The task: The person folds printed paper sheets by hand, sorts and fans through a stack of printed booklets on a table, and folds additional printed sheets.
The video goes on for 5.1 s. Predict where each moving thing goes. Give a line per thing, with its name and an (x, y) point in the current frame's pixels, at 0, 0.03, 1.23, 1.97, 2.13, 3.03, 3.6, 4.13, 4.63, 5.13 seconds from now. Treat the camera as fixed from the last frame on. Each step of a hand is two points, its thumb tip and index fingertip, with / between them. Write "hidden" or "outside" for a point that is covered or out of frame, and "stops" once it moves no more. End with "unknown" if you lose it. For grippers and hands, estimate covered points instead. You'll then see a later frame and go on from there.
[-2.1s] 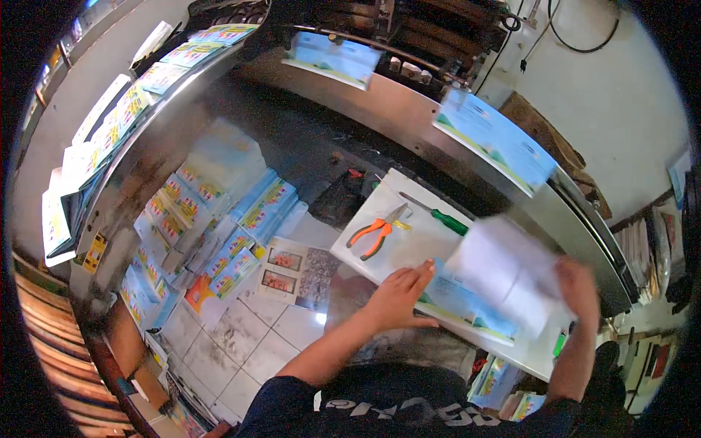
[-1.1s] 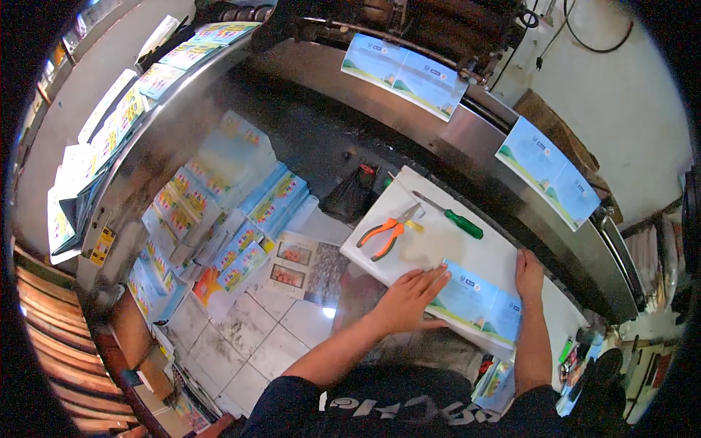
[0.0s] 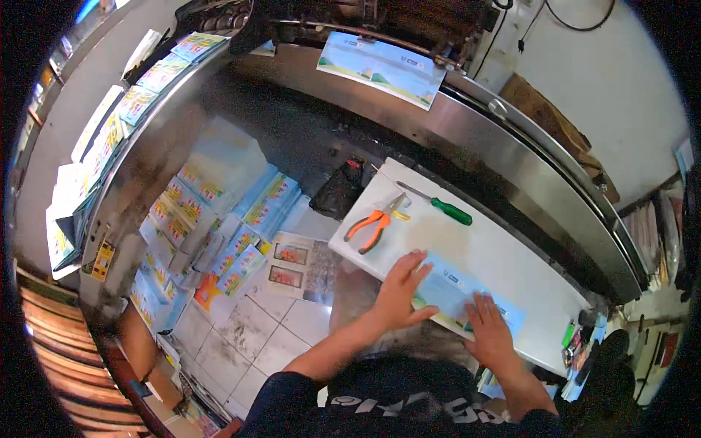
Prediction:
folded blue printed booklet: (467, 299) (466, 296) (532, 155) (567, 128) (539, 161) (560, 64) (515, 141) (515, 141) (386, 78) (328, 61)
left hand: (437, 310)/(432, 264) (433, 308)/(425, 260) (431, 297)/(425, 259) (431, 294)/(425, 261) (448, 290)/(435, 251) (437, 271)/(437, 255) (335, 267)/(334, 255) (318, 145)/(318, 141) (338, 67)/(344, 75) (289, 60)/(284, 62)
right hand: (476, 322)/(482, 297) (470, 331)/(475, 304) (536, 181)/(528, 162) (612, 125)/(610, 115) (588, 148)/(585, 134) (602, 134)/(598, 112) (471, 278)/(491, 245) (483, 289)/(499, 261) (492, 295)/(501, 274) (490, 284)/(499, 264)

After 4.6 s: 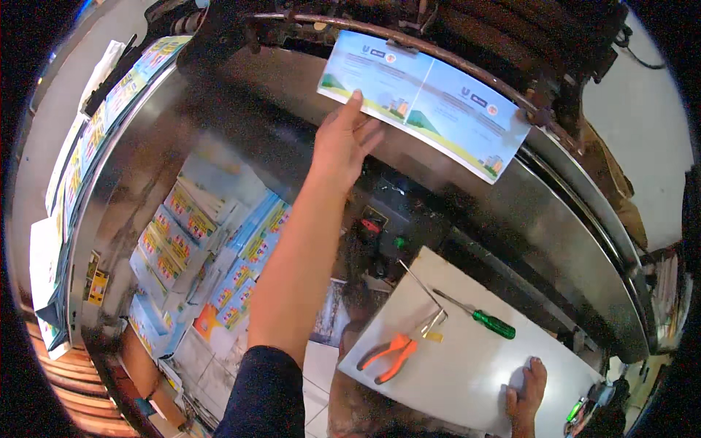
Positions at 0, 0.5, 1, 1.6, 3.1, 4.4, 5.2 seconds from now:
folded blue printed booklet: (421, 103) (338, 75) (267, 186) (438, 366) (483, 413) (430, 417) (480, 379)
left hand: (354, 94)/(363, 102) (282, 74)/(276, 77) (223, 254)/(214, 239) outside outside outside outside
right hand: (512, 388)/(526, 368) (514, 385)/(528, 365) (514, 375)/(536, 351) outside (542, 435)/(549, 416) (511, 421)/(512, 417) (525, 390)/(524, 390)

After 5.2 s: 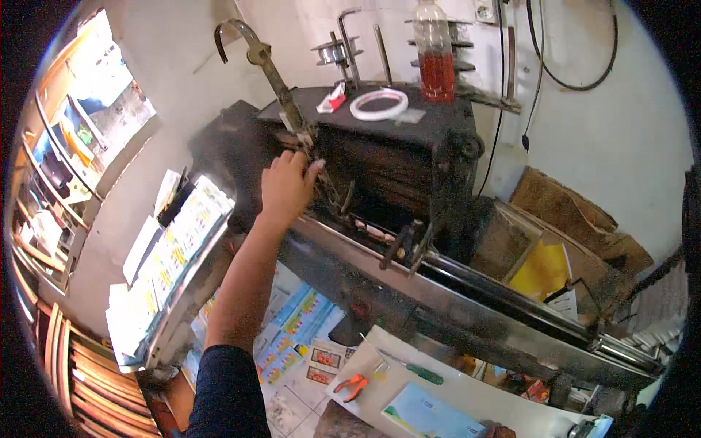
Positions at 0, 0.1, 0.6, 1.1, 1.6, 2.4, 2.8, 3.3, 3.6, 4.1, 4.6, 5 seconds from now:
folded blue printed booklet: (432, 416) (432, 416) (432, 416) (347, 400) (278, 394) (271, 429) (256, 434) (252, 425) (216, 374) (191, 310) (187, 287) (176, 277)
blue booklet with colorful cover: hidden hidden hidden hidden hidden hidden hidden hidden hidden hidden (141, 298) (89, 280)
left hand: (319, 163)/(302, 162) (321, 166)/(305, 167) (331, 232)/(311, 212) (270, 404)/(276, 392) (247, 393)/(244, 393) (243, 426)/(242, 429) (235, 434)/(234, 435) (230, 422)/(228, 425) (181, 377)/(184, 376) (118, 320)/(115, 321) (142, 310)/(147, 307) (90, 298)/(89, 292)
right hand: (487, 428)/(489, 429) (488, 424)/(492, 424) (480, 414)/(485, 414) (272, 401)/(299, 393) (344, 19)/(367, 3) (374, 20)/(392, 18) (358, 4)/(353, 21) (386, 14)/(399, 22) (340, 49)/(372, 17) (160, 307)/(165, 295) (165, 288)/(169, 274) (159, 261)/(163, 253)

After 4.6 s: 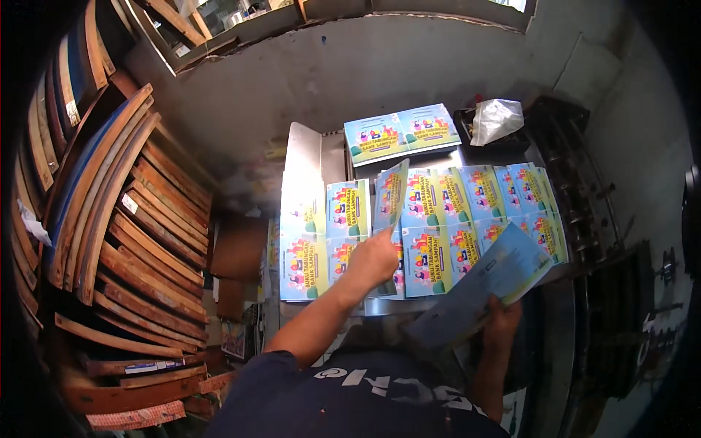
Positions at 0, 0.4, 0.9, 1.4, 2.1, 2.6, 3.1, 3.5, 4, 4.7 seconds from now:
folded blue printed booklet: (482, 285) (478, 259) (513, 244) (505, 271) (459, 239) (439, 232) (439, 232) (439, 232) (439, 232) hidden
blue booklet with colorful cover: (389, 224) (365, 187) (443, 237) (447, 248) hidden hidden hidden hidden hidden hidden
blue booklet with colorful cover: hidden hidden hidden (351, 239) (328, 187) (462, 246) (467, 235) (465, 234) (486, 248) (491, 247)
blue booklet with colorful cover: hidden hidden hidden hidden hidden (304, 239) (301, 242) (300, 217) (304, 209) (452, 241)
left hand: (385, 247)/(385, 239) (360, 242)/(345, 206) (418, 242)/(404, 244) (436, 263)/(409, 217) (312, 190)/(321, 194) (358, 227)/(325, 207) (288, 252)/(282, 250) (282, 242)/(287, 243) (287, 231)/(290, 220) (437, 254)/(423, 232)
right hand: (492, 300)/(499, 281) (497, 253)/(497, 237) (531, 237)/(531, 227) (526, 263)/(526, 249) (479, 220)/(477, 209) (478, 246)/(478, 227) (477, 232)/(471, 214) (474, 232)/(467, 213) (492, 246)/(485, 228) (504, 243)/(497, 227)

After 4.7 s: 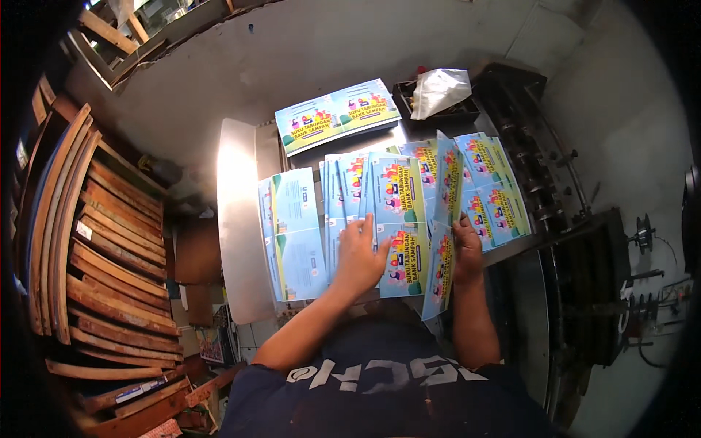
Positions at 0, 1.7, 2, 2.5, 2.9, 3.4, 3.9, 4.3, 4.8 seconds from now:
blue booklet with colorful cover: (445, 226) (362, 311) (365, 322) (380, 342) (414, 302) (470, 252) (388, 230) (402, 234) (409, 242)
folded blue printed booklet: (298, 232) (298, 232) (298, 232) (298, 232) (298, 232) (294, 237) (336, 230) (362, 241) (372, 246)
left hand: (385, 240)/(367, 218) (347, 314)/(352, 308) (347, 317)/(357, 311) (374, 332)/(377, 318) (411, 293)/(406, 288) (315, 240)/(285, 220) (313, 269)/(310, 245) (352, 264)/(347, 228) (366, 264)/(363, 258)
right hand: (458, 222)/(449, 205) (399, 325)/(384, 311) (391, 324)/(377, 314) (390, 322)/(383, 313) (480, 281)/(485, 268) (482, 274)/(487, 251) (402, 234)/(389, 217) (413, 238)/(408, 216) (420, 243)/(415, 222)

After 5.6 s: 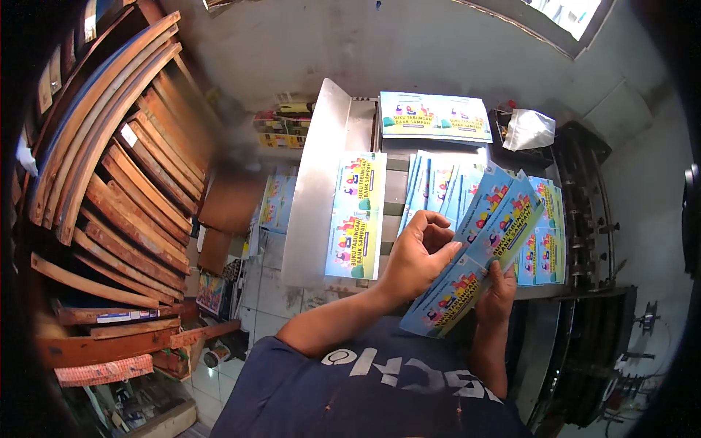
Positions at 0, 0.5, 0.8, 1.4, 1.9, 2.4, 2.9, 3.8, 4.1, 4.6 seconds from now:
blue booklet with colorful cover: (482, 256) (481, 253) (479, 255) (488, 253) (491, 256) (485, 258) (470, 260) (502, 253) (485, 226) (479, 242)
folded blue printed booklet: (460, 243) (458, 241) (464, 240) (488, 241) (495, 245) (489, 245) (474, 250) hidden hidden hidden
blue booklet with colorful cover: (356, 216) (356, 216) (356, 216) (356, 216) (356, 216) (356, 216) (356, 216) (373, 219) (450, 213) (458, 230)
left hand: (458, 246)/(447, 229) (453, 244)/(449, 245) (454, 248)/(447, 248) (460, 248)/(464, 244) (465, 261)/(469, 256) (461, 259)/(465, 259) (456, 244)/(457, 241) (363, 223)/(341, 210) (415, 229)/(412, 221) (443, 247)/(448, 244)
right hand: (496, 263)/(495, 244) (494, 262)/(495, 242) (489, 260)/(488, 242) (497, 255)/(497, 236) (501, 254)/(498, 234) (495, 252)/(488, 234) (476, 248)/(469, 233) (517, 243)/(505, 234) (489, 233)/(481, 211) (486, 241)/(478, 218)

